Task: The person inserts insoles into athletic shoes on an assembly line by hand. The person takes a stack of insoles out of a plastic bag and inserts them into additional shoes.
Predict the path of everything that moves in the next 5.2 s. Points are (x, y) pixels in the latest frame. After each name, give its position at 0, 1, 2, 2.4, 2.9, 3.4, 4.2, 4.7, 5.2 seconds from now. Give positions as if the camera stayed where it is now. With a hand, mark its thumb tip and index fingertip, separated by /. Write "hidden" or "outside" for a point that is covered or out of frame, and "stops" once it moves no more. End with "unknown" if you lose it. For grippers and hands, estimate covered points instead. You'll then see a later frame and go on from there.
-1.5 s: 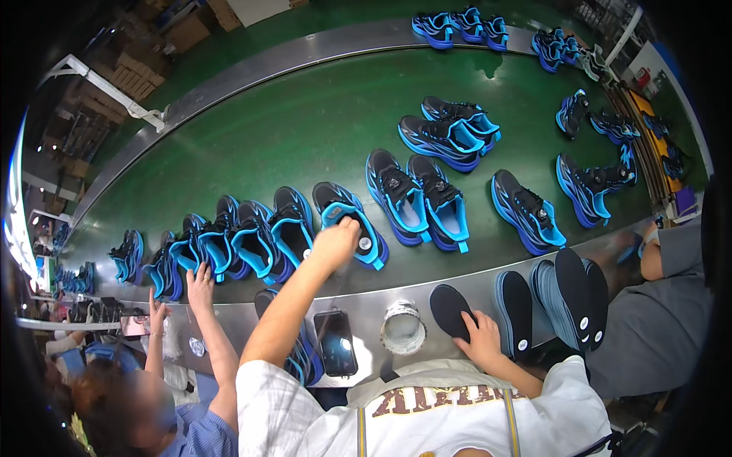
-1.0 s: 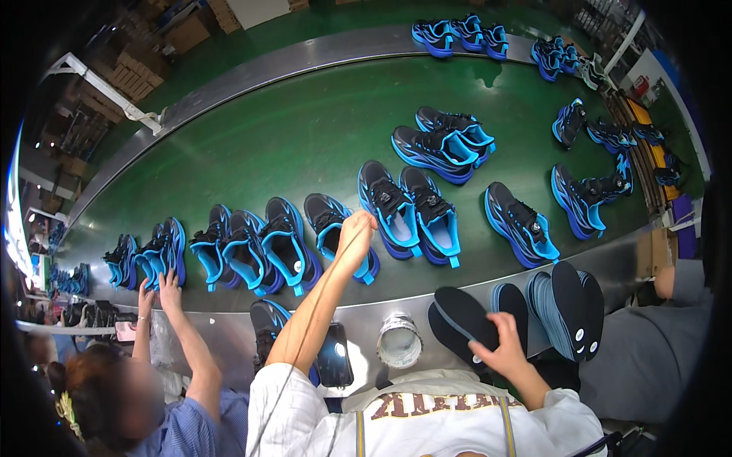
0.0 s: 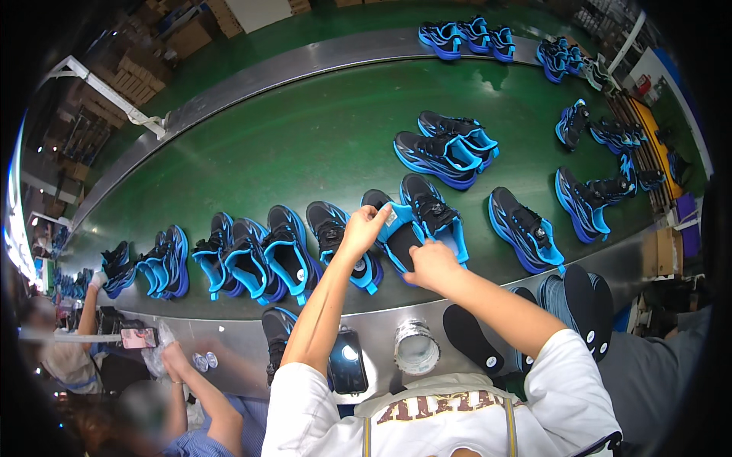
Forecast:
black and blue athletic shoe: (435, 215) (435, 215) (435, 215) (435, 215) (435, 215) (435, 215) (438, 223) (454, 228) (457, 228)
black insole with blue underside: (580, 304) (580, 304) (580, 304) (580, 304) (580, 304) (580, 304) (589, 272) (478, 246) (471, 236)
left hand: (388, 206)/(379, 220) (395, 218)/(383, 229) (389, 227)/(381, 230) (398, 227)/(393, 218) (383, 240)/(380, 234) (378, 238)/(370, 237) (443, 219)/(429, 201) (452, 209)/(438, 221) (459, 212)/(445, 219)
right hand: (411, 276)/(418, 259) (417, 267)/(415, 258) (406, 275)/(403, 263) (421, 286)/(427, 274) (419, 290)/(417, 280) (466, 304)/(464, 284) (588, 282)/(587, 276) (483, 248)/(482, 247) (478, 263)/(482, 255)

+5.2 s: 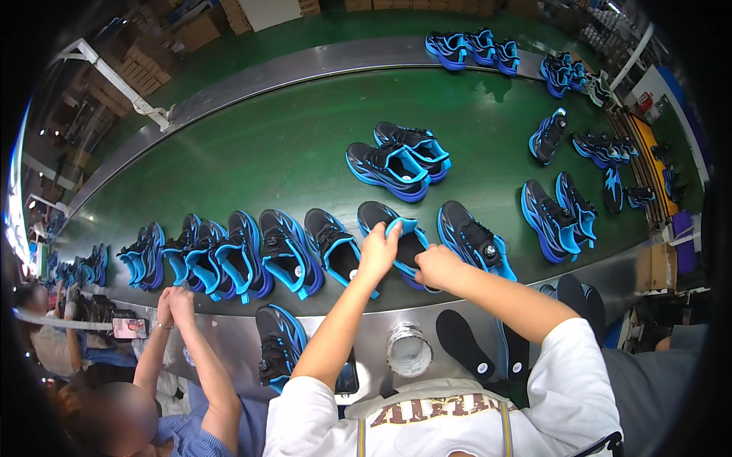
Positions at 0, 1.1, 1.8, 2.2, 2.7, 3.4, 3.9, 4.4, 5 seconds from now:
black and blue athletic shoe: (387, 170) (387, 170) (387, 170) (387, 170) (383, 174) (421, 214) stops
black and blue athletic shoe: (413, 146) (413, 146) (413, 146) (413, 146) (413, 146) (413, 146) (454, 168) (456, 215) (456, 215)
black and blue athletic shoe: (474, 240) (474, 240) (474, 240) (474, 240) (477, 249) (520, 233) stops
black insole with blue underside: (409, 250) (403, 248) (415, 266) (409, 256) (409, 256) (409, 256) (409, 256) (409, 256) hidden
black insole with blue underside: (463, 344) (463, 344) (463, 344) (463, 344) (463, 344) (463, 344) (463, 344) (463, 344) (466, 327)
left hand: (397, 225)/(386, 232) (395, 239)/(385, 226) (393, 273)/(394, 260) (327, 182)/(325, 189) (377, 146)/(364, 146) (414, 205)/(415, 185) (423, 202)/(407, 200) (468, 330)/(461, 325) (496, 310)/(499, 294)
right hand: (418, 278)/(424, 270) (409, 277)/(410, 268) (435, 312)/(436, 305) (451, 299)/(448, 281) (502, 290)/(509, 282) (451, 197)/(449, 167) (485, 160)/(490, 161) (490, 279)/(489, 270) (495, 354)/(505, 336)

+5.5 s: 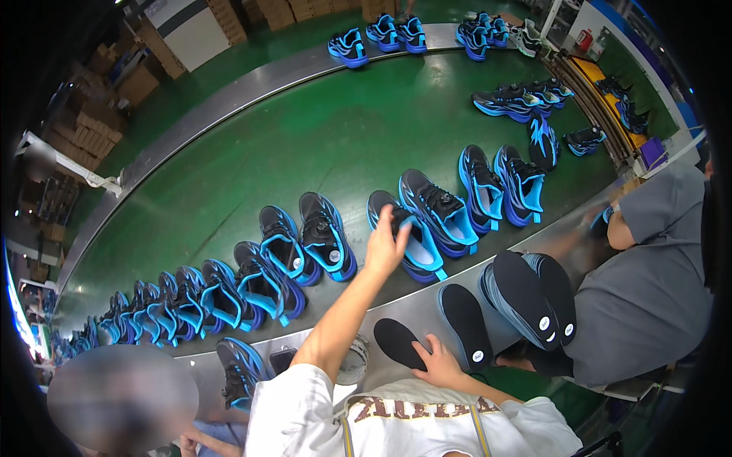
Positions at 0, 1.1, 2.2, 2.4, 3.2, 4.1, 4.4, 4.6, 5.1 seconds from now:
black and blue athletic shoe: (406, 236) (389, 231) (388, 236) (385, 235) (389, 235) (379, 230) (378, 229) (372, 230) (388, 229)
black insole with blue underside: (401, 344) (398, 240) (399, 242) (395, 239) hidden (392, 245) (387, 242) (380, 243) (402, 230)
left hand: (405, 227)/(389, 206) (379, 204)/(376, 204) (383, 213)/(377, 213) (381, 214)/(376, 225) (377, 215)/(367, 204) (377, 225)/(373, 222) (374, 227)/(372, 224) (366, 227)/(364, 225) (338, 201)/(335, 205)
right hand: (414, 371)/(417, 344) (425, 258)/(426, 256) (410, 263)/(415, 255) (404, 255)/(406, 254) (403, 257)/(401, 252) (406, 280)/(405, 272) (397, 275)/(398, 274) (390, 270)/(389, 265) (415, 267)/(412, 263)

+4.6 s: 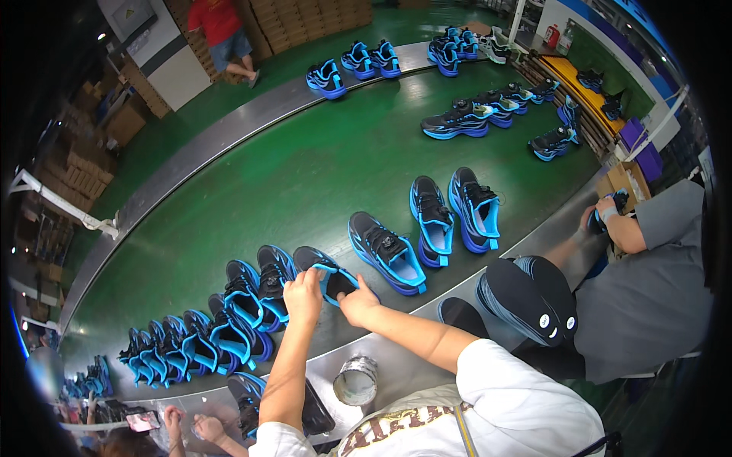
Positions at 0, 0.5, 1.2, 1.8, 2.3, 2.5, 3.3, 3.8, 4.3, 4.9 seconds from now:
black and blue athletic shoe: (328, 275) (335, 277) (570, 241) hidden hidden hidden hidden hidden hidden hidden
clear plastic bag: hidden hidden hidden hidden (414, 444) (414, 444) (420, 441) (422, 429) (422, 411) (424, 415)
stack of black and blue insoles: hidden hidden hidden hidden hidden hidden outside outside (440, 438) (438, 436)
left hand: (318, 275)/(316, 273) (272, 263)/(272, 266) (354, 384)/(359, 375) (386, 438)/(385, 431) outside (495, 448)/(495, 445) (460, 444)/(453, 445) (472, 432)/(471, 426) (448, 428)/(452, 425) (454, 424)/(455, 420)
right hand: (352, 310)/(351, 304) (364, 310)/(362, 306) (576, 272)/(578, 263) (515, 372)/(508, 360) (458, 438)/(447, 434) (450, 448)/(441, 444) (450, 439)/(447, 436) (422, 420)/(418, 417) (427, 400)/(423, 396) (422, 406)/(415, 400)

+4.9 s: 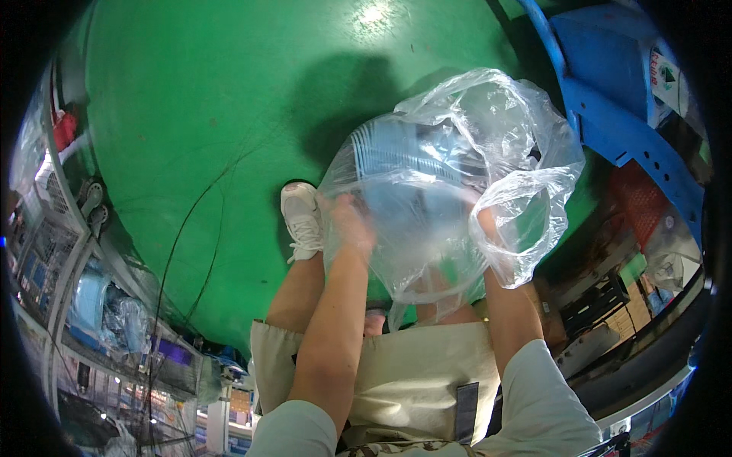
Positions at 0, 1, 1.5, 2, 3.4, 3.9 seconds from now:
clear plastic bag: (455, 189) (463, 188) (460, 186) (446, 201) hidden hidden
stack of black and blue insoles: (391, 181) (423, 172) (424, 187) (380, 230) hidden outside
stack of black and blue insoles: hidden hidden hidden (423, 238) outside (563, 429)
left hand: (358, 193)/(354, 187) (411, 182)/(415, 180) (428, 186)/(436, 177) (362, 196)/(383, 197) unknown
right hand: (482, 213)/(490, 202) (456, 216)/(468, 196) (452, 222)/(468, 200) (427, 250)/(445, 214) outside (555, 436)/(583, 412)

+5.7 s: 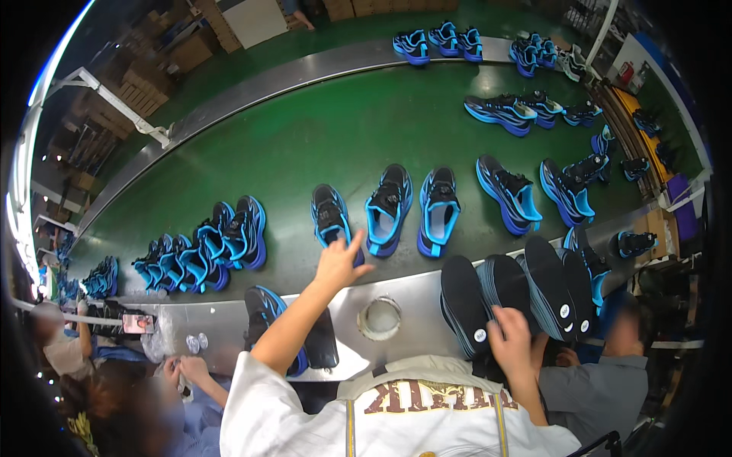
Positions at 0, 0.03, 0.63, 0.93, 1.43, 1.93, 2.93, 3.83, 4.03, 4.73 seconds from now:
black and blue athletic shoe: (333, 219) (333, 220) (379, 201) (384, 214) (382, 214) (381, 213) (389, 221) (380, 218) (355, 209) (345, 200)
black and blue athletic shoe: (389, 209) (389, 209) (389, 209) (389, 209) (389, 209) (389, 209) (389, 209) (389, 209) (389, 209) (413, 208)
black insole with blue underside: (464, 299) (465, 300) (484, 270) (412, 225) (396, 221) (397, 225) hidden (385, 228) (349, 208) (346, 211)
black insole with blue underside: hidden hidden (453, 294) (453, 294) (453, 294) (453, 294) (453, 294) (453, 294) (493, 255) (504, 216)
left hand: (369, 265)/(363, 232) (368, 263)/(366, 228) (415, 228)/(409, 205) (386, 188)/(382, 198) (381, 188)/(381, 203) (384, 191)/(382, 201) (376, 193)/(372, 194) (369, 205)/(365, 200) (328, 183)/(324, 180) (401, 176)/(394, 176)
right hand: (490, 329)/(497, 310) (481, 329)/(489, 309) (489, 299)/(498, 280) (434, 248)/(437, 246) (402, 230)/(404, 227) (400, 244)/(409, 232) (403, 242)/(403, 240) (404, 262)/(403, 244) (480, 268)/(483, 248) (513, 233)/(512, 228)

